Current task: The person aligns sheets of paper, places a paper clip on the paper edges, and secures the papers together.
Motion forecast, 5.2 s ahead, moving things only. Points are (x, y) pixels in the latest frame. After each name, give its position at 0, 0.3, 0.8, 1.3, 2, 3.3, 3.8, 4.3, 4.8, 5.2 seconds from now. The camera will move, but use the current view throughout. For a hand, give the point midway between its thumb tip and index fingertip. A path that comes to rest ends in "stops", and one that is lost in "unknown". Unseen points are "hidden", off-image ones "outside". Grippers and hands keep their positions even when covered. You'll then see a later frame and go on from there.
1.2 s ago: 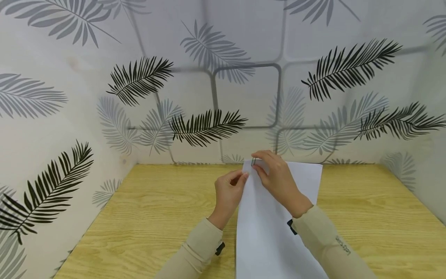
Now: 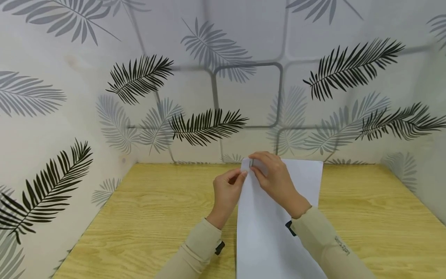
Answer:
stack of white paper sheets: (277, 220) (277, 219) (278, 217) (272, 212) (266, 208) (271, 188) (268, 181) (266, 182) (266, 187) (265, 191)
green paper clip: (251, 164) (249, 162) (245, 159) (238, 156) (231, 153) (240, 131) (238, 127) (236, 129) (237, 136) (238, 139)
left hand: (246, 169) (244, 170) (241, 167) (235, 164) (229, 162) (232, 175) (231, 172) (231, 172) (231, 176) (232, 178)
right hand: (249, 161) (261, 153) (306, 158) (293, 181) (287, 201) (292, 183) (290, 177) (288, 177) (290, 182) (290, 188)

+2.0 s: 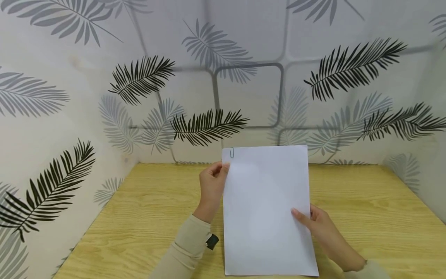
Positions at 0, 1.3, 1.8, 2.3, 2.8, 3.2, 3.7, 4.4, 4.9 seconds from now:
stack of white paper sheets: (267, 208) (271, 188) (269, 181) (267, 182) (267, 188) (266, 191) (267, 197) (265, 202) (264, 207)
green paper clip: (232, 153) (241, 131) (239, 127) (237, 129) (238, 136) (239, 139) (240, 148) (239, 156) (238, 164)
left hand: (230, 162) (233, 175) (232, 173) (231, 172) (232, 176) (232, 178) (234, 185) (234, 190) (236, 191)
right hand: (288, 202) (293, 183) (291, 177) (289, 177) (291, 183) (291, 188) (290, 192) stops

